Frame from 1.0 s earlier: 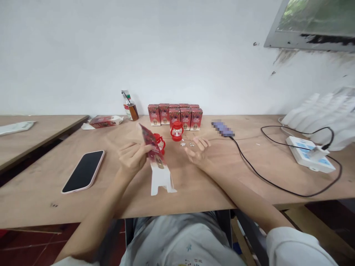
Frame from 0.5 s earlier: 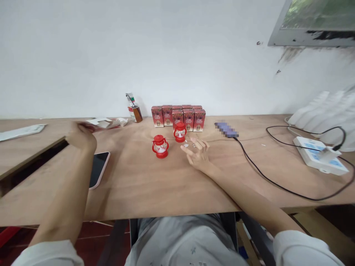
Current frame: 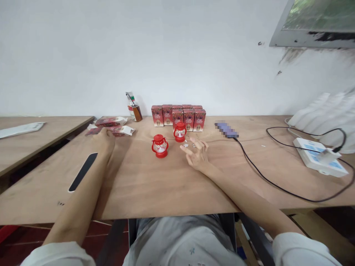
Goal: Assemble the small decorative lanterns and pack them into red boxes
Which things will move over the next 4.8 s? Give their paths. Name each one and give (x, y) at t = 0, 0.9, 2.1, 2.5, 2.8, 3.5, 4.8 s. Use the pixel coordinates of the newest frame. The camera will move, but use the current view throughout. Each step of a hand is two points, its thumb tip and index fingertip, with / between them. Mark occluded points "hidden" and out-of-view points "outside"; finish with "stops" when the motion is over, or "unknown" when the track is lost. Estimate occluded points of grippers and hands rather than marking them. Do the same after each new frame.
flattened red carton: (101, 128) (114, 132) stops
small red lantern: (160, 146) (167, 150) (173, 153) stops
right hand: (189, 152)/(179, 146) (182, 160)/(174, 155) (183, 152)/(183, 140) (182, 151)/(183, 144) (182, 152)/(185, 142) (206, 134)/(207, 139) (196, 140)/(195, 141)

